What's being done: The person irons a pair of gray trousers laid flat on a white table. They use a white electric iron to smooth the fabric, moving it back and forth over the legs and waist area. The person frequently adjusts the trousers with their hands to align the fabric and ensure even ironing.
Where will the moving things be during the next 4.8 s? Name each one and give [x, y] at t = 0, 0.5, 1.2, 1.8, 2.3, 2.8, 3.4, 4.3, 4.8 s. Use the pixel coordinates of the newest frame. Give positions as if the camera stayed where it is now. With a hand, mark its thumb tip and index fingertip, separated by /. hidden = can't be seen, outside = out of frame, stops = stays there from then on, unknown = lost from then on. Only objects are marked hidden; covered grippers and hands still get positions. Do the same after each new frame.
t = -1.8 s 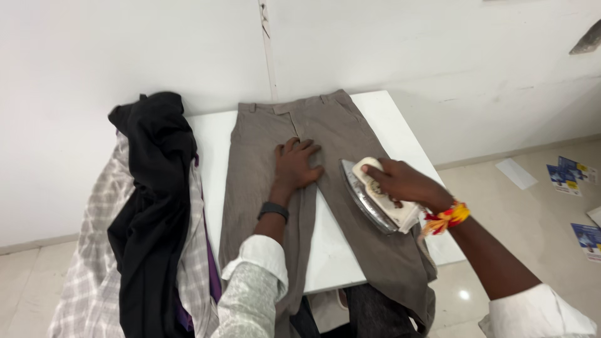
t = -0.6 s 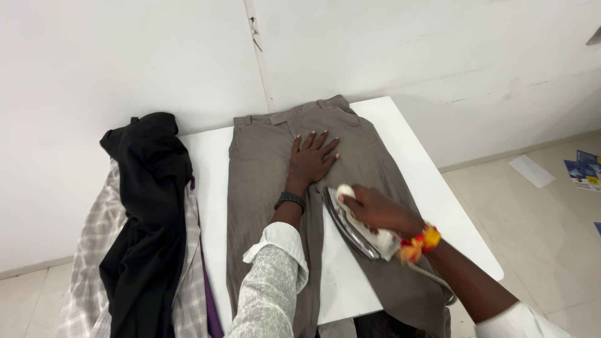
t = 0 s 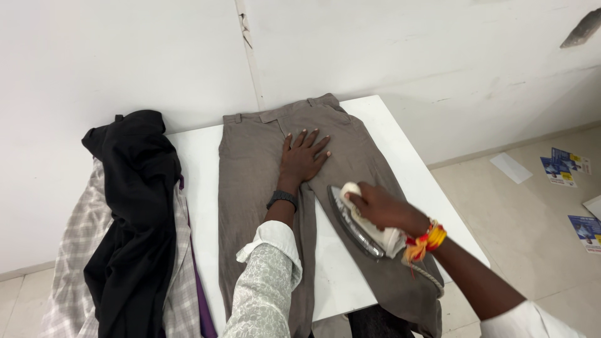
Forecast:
white electric iron: [364, 221] [378, 208] [387, 179] [398, 185] [386, 191] [364, 188] [364, 208] [352, 232] [359, 248]
right hand: [348, 195]/[354, 198] [362, 180]/[376, 191] [375, 152]/[389, 166] [388, 157]/[401, 172] [372, 164]/[384, 178] [344, 162]/[357, 176] [344, 180]/[356, 194] [330, 205]/[337, 209] [337, 227]/[343, 227]

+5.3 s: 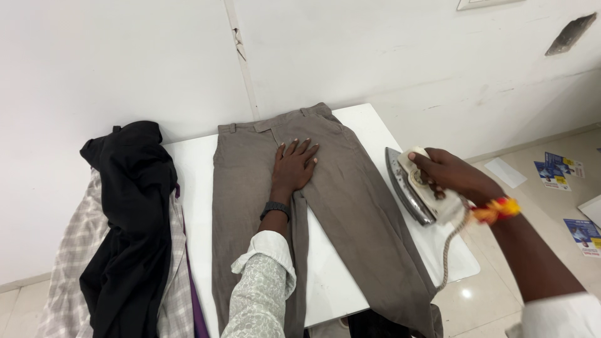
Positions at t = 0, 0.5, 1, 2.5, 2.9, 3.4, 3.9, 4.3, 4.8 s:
white electric iron: [418, 186] [406, 179] stops
gray trousers: [306, 192] [306, 192] [298, 224] [276, 188] [277, 188] [280, 194] [278, 196] [278, 197] [278, 201]
left hand: [315, 160]/[317, 145] [288, 168]/[282, 150] [307, 226]/[294, 233] [259, 153]/[253, 149] [256, 153]/[247, 148] [280, 175]/[272, 162] [274, 171]/[270, 159] [323, 194]/[315, 174] [353, 244]/[331, 211]
right hand: [411, 156]/[418, 176] [395, 147]/[415, 136] [363, 195]/[369, 196] [322, 131]/[322, 123] [322, 137]/[327, 136] [335, 193]/[336, 185] [399, 302]/[385, 294] [347, 216]/[340, 195] [335, 201]/[326, 178]

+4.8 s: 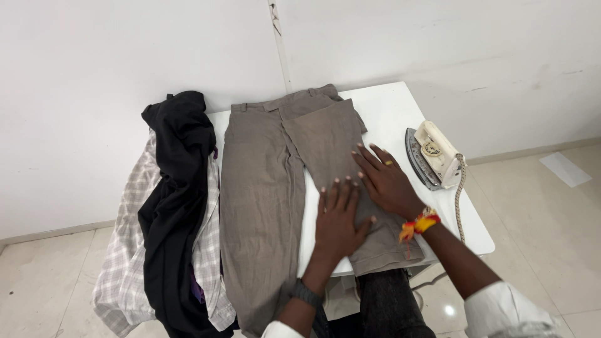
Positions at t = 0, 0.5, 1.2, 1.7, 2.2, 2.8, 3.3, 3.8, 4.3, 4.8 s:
white electric iron: [432, 156] [432, 156] [432, 156] [432, 156] [428, 155] [328, 154] [329, 161] [341, 162] [349, 177] [362, 204]
left hand: [373, 217]/[354, 184] [406, 286]/[411, 243] [347, 189]/[325, 155] [321, 165]/[304, 138] [298, 156]/[301, 137] [297, 160]/[298, 140] [298, 159]/[302, 142] [308, 161]/[304, 143] [321, 170]/[304, 145] [323, 172]/[302, 143]
right hand: [360, 176]/[354, 154] [339, 178]/[330, 156] [347, 173]/[350, 145] [413, 142]/[433, 127] [416, 133]/[427, 140] [313, 132]/[327, 139] [312, 138]/[326, 143] [328, 139]/[341, 142] [335, 155]/[350, 156] [347, 183]/[360, 180]

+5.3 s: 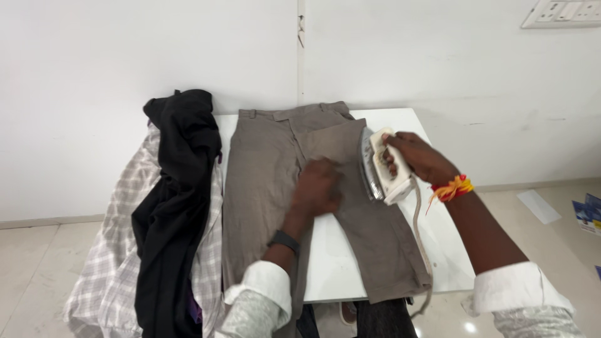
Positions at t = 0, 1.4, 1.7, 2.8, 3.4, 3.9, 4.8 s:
white electric iron: [385, 165] [370, 157] [372, 150] [375, 158] [379, 175] [382, 186] [370, 197]
left hand: [342, 199]/[343, 172] [341, 167]/[341, 140] [340, 167]/[341, 140] [333, 166]/[317, 140] [322, 159]/[315, 140] stops
right hand: [385, 136]/[384, 148] [360, 130]/[369, 139] [362, 123]/[372, 136] [361, 130]/[374, 141] [365, 146]/[377, 157] [369, 157]/[378, 172] [355, 171]/[364, 183]

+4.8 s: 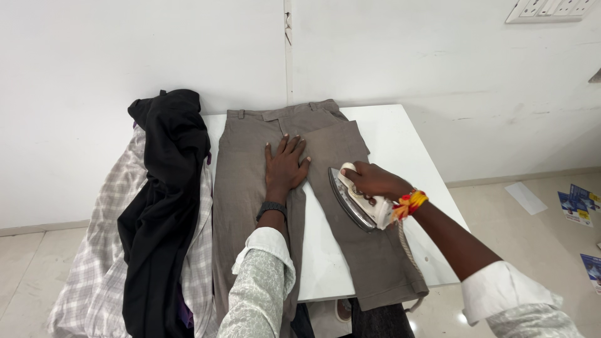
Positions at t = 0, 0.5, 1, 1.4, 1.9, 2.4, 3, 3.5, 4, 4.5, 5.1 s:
white electric iron: [360, 197] [350, 198] [346, 201] [344, 205] [361, 205] [379, 198] [385, 190] [392, 194] [407, 215] [418, 224] [416, 178]
left hand: [307, 160]/[303, 140] [301, 157]/[304, 141] [300, 156]/[302, 140] [300, 157]/[302, 140] [300, 157]/[302, 140] [300, 157]/[302, 140] [300, 157]/[302, 140] [300, 157]/[302, 141] [300, 157]/[301, 140] [300, 157]/[300, 140] [323, 172]/[320, 150]
right hand: [343, 171]/[353, 183] [333, 171]/[343, 183] [328, 176]/[339, 185] [325, 179]/[339, 189] [345, 177]/[355, 186] [364, 171]/[378, 182] [372, 162]/[385, 177] [378, 165]/[393, 181] [393, 187]/[405, 201] [406, 198]/[413, 211] [392, 144]/[412, 134]

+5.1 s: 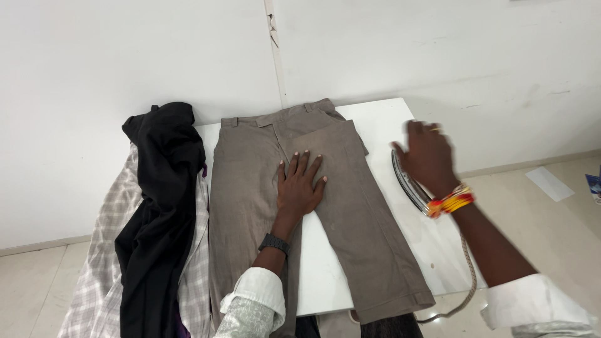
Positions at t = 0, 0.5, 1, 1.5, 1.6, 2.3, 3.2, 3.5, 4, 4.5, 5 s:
white electric iron: [420, 181] [420, 181] [420, 181] [397, 189] [377, 195] [343, 203] [357, 217] [355, 208] [357, 209] [379, 221] [387, 201]
gray trousers: [306, 194] [298, 185] [301, 189] [301, 189] [301, 189] [301, 189] [301, 189] [301, 189] [301, 189] [301, 189] [300, 194]
left hand: [324, 179]/[319, 156] [316, 166]/[312, 144] [314, 162]/[310, 142] [306, 158]/[306, 142] [305, 157]/[306, 142] [314, 160]/[308, 145] [315, 160]/[308, 146] [313, 160]/[307, 146] [312, 159]/[307, 146] [315, 164]/[311, 146] [324, 180]/[315, 163]
right hand: [394, 146]/[414, 133] [335, 153]/[332, 136] [398, 150]/[417, 139] [392, 179]/[391, 176] [375, 184]/[376, 182] [323, 180]/[329, 192] [338, 192]/[340, 201] [337, 183]/[341, 193] [338, 182]/[346, 197] [363, 193]/[366, 204] [370, 175]/[387, 191]

